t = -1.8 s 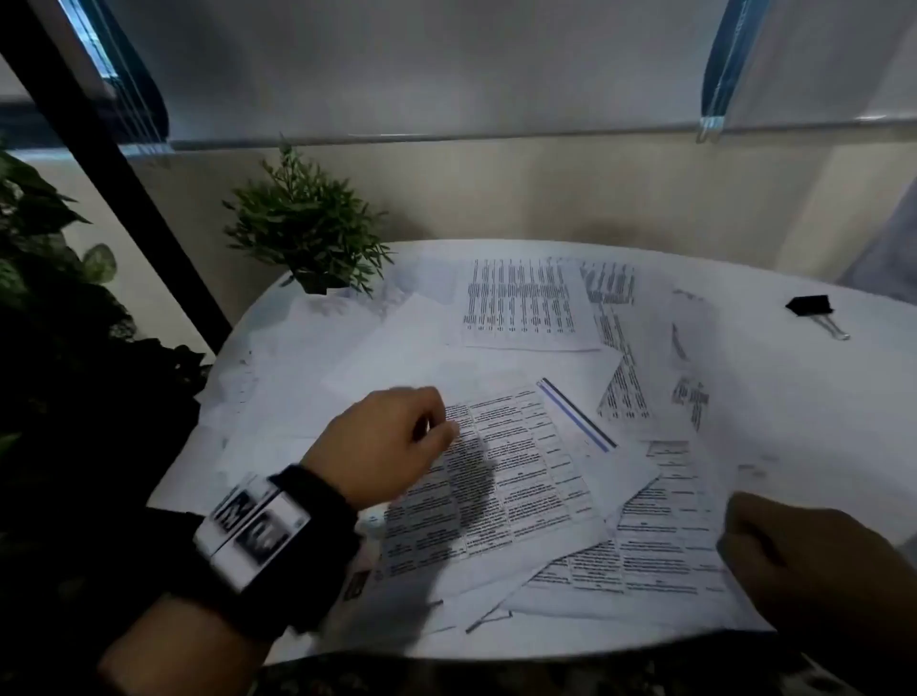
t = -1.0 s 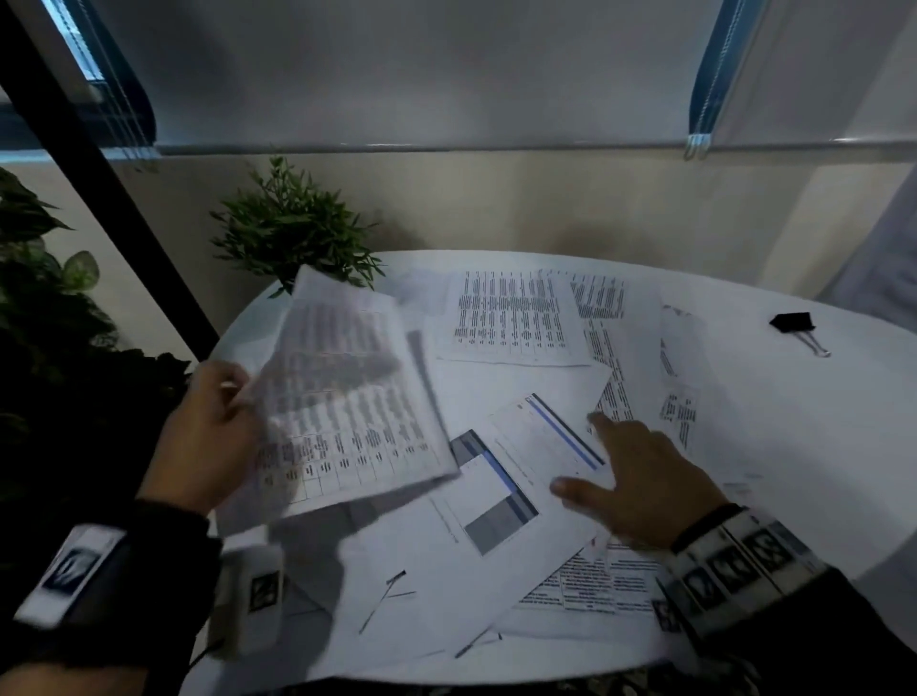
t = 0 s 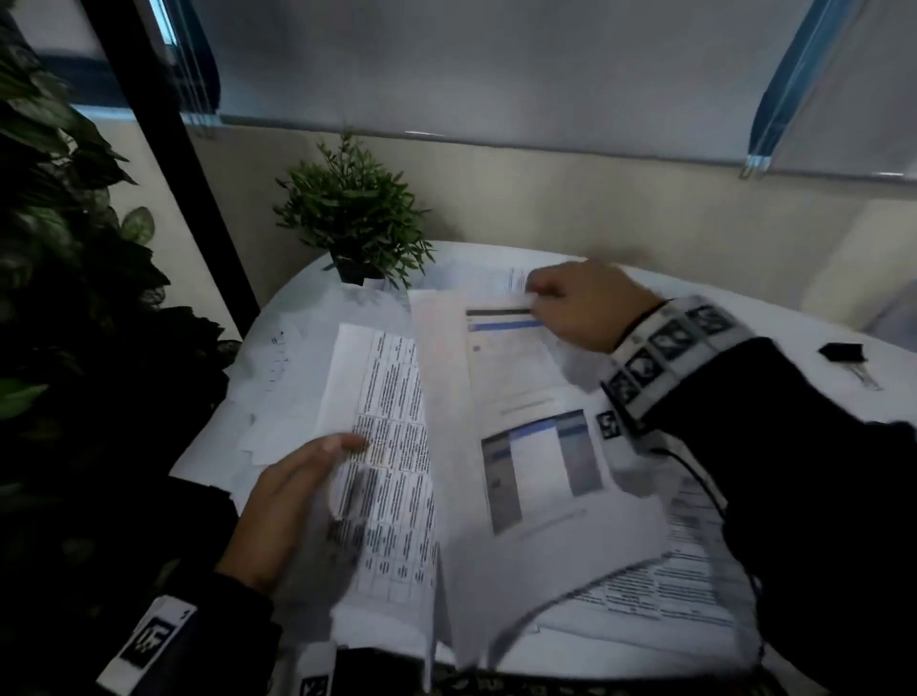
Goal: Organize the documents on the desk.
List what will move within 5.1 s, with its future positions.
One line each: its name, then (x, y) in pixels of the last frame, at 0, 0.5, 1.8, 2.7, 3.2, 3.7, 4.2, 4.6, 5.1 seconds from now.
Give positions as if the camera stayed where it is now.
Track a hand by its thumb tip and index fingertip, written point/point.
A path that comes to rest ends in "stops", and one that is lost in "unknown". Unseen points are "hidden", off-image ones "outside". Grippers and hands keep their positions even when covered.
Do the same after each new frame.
sheet with printed table: (384, 466) (385, 447) hidden hidden hidden hidden hidden hidden hidden
sheet with blue-barred screenshots: (530, 459) (577, 435) (377, 456) (379, 466) hidden hidden hidden hidden hidden
sheet with printed table: (549, 315) (549, 315) (549, 315) (500, 336) (392, 457) (388, 453) (391, 454) hidden hidden
sheet with contents list: hidden hidden hidden hidden hidden (528, 395) (515, 384) (402, 455) (395, 477)
left hand: (338, 440)/(368, 443) (304, 458)/(328, 431) (314, 470)/(326, 441) (319, 465)/(332, 445) (299, 482)/(296, 423) (318, 465)/(332, 436) (314, 478)/(339, 435) (337, 443)/(345, 438) (303, 468)/(321, 426)
right hand: (526, 301)/(526, 313) (570, 244)/(601, 272) (533, 407)/(551, 362) (551, 373)/(491, 348) (510, 381)/(549, 335) (586, 379)/(589, 361) (584, 322)/(582, 332) (300, 557)/(312, 532) (469, 344)/(492, 347)

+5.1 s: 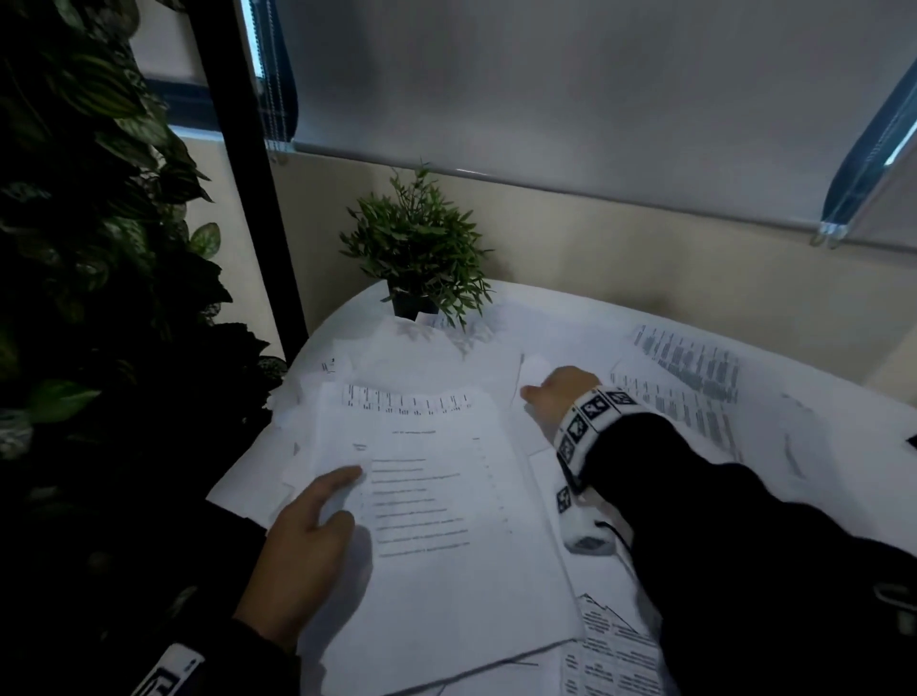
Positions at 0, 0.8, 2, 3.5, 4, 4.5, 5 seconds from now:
sheet with dense printed table: hidden hidden (420, 537) (424, 544) (439, 547) (453, 563) hidden
sheets with colorful chart: hidden hidden hidden (669, 417) (739, 421) (660, 355) (483, 513)
left hand: (345, 512)/(369, 468) (361, 526)/(377, 491) (353, 520)/(305, 444) (338, 508)/(346, 472) (348, 519)/(361, 479) (368, 500)/(380, 479) (393, 500)/(410, 499)
right hand: (523, 393)/(546, 397) (502, 387)/(525, 379) (517, 423)/(564, 399) (687, 418)/(697, 389) (832, 379)/(850, 366) (800, 284)/(801, 244) (550, 416)/(544, 406)

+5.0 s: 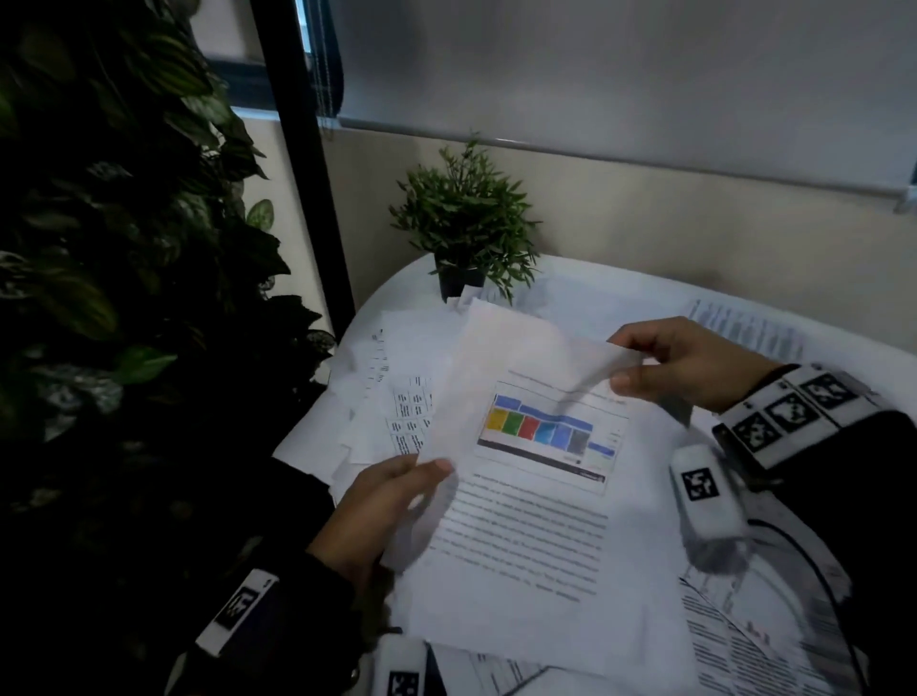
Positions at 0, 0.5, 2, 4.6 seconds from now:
sheets with colorful chart: (537, 481) (510, 470) (575, 507) hidden
left hand: (449, 464)/(465, 464) (441, 468)/(437, 452) (426, 443)/(431, 429) (434, 472)/(438, 451)
right hand: (607, 389)/(603, 377) (594, 425)/(596, 414) (666, 431)/(670, 412) (811, 406)/(791, 403)

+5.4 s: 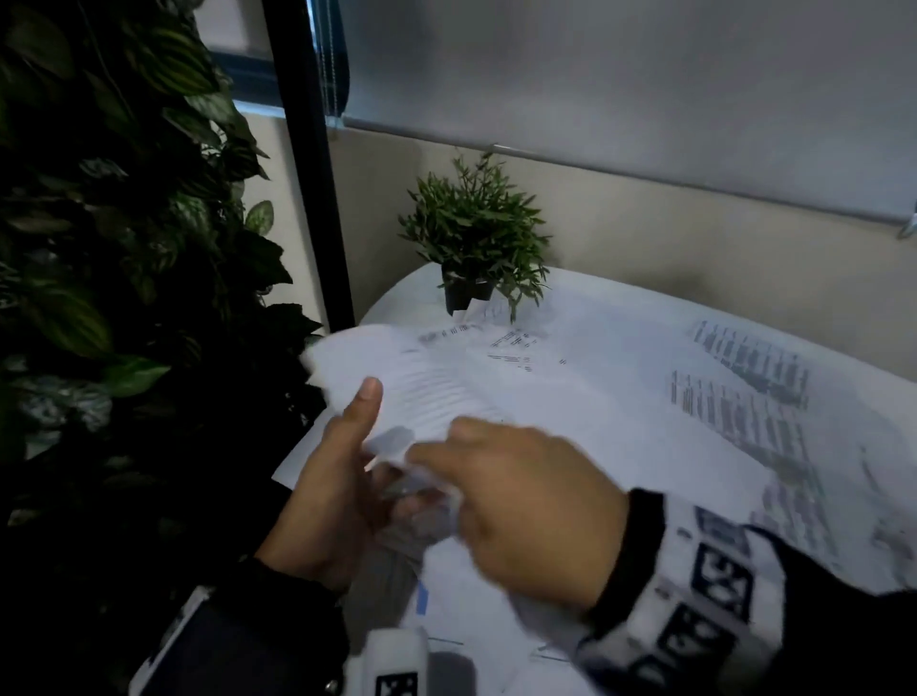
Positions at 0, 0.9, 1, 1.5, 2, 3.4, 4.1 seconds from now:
sheet with text paragraph: (408, 395) (373, 454) (370, 455) hidden hidden hidden hidden
sheet with short list: hidden (517, 435) (511, 443) (421, 414) (385, 468) hidden hidden
sheet with full-page text: hidden hidden hidden hidden (535, 451) (399, 495) (364, 466)
left hand: (382, 390)/(416, 389) (304, 457)/(326, 424) (301, 458)/(319, 421) (381, 414)/(395, 402) (307, 466)/(284, 383) (313, 422)/(356, 419) (294, 464)/(251, 405)
right hand: (446, 506)/(396, 470) (562, 391)/(585, 372) (557, 440)/(578, 404) (342, 535)/(353, 521) (564, 509)/(581, 487) (509, 419)/(481, 416) (590, 504)/(651, 437)

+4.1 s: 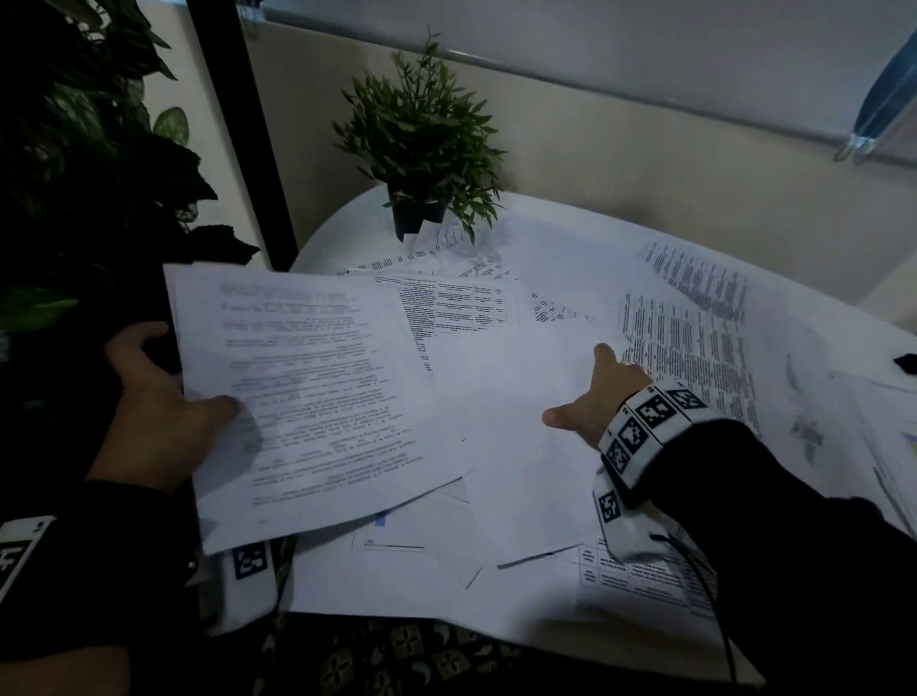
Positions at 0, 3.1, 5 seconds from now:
left hand: (237, 395)/(178, 333) (271, 412)/(298, 373) unknown
right hand: (543, 418)/(601, 354) (694, 226)/(718, 219) unknown

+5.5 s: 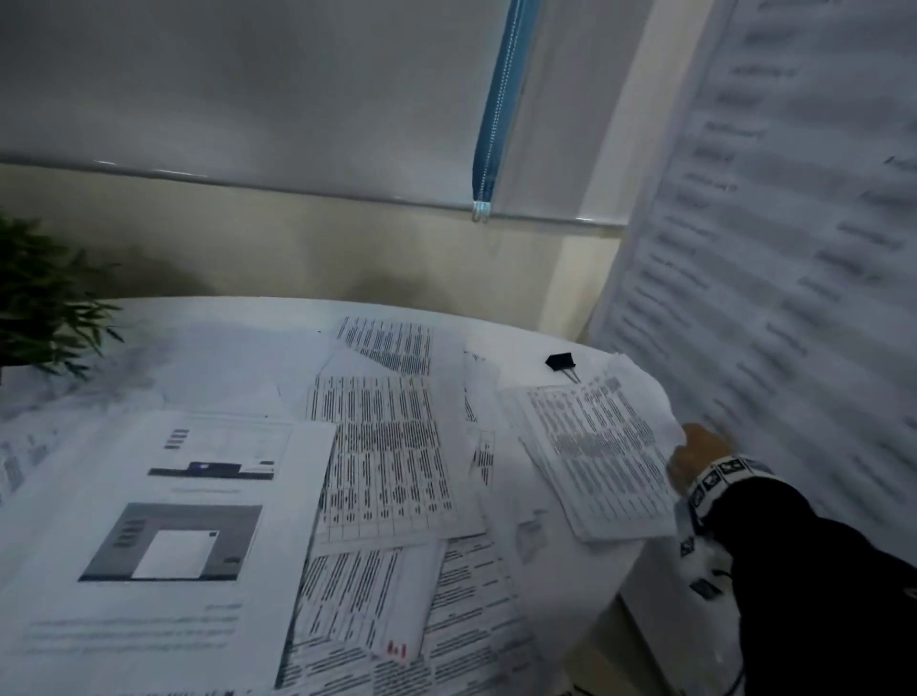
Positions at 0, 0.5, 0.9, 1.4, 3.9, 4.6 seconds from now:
sheet with gray screenshots: (172, 538) (172, 538) (172, 538) (174, 558) hidden hidden
sheets with printed table: hidden hidden hidden hidden (114, 533) (238, 412)

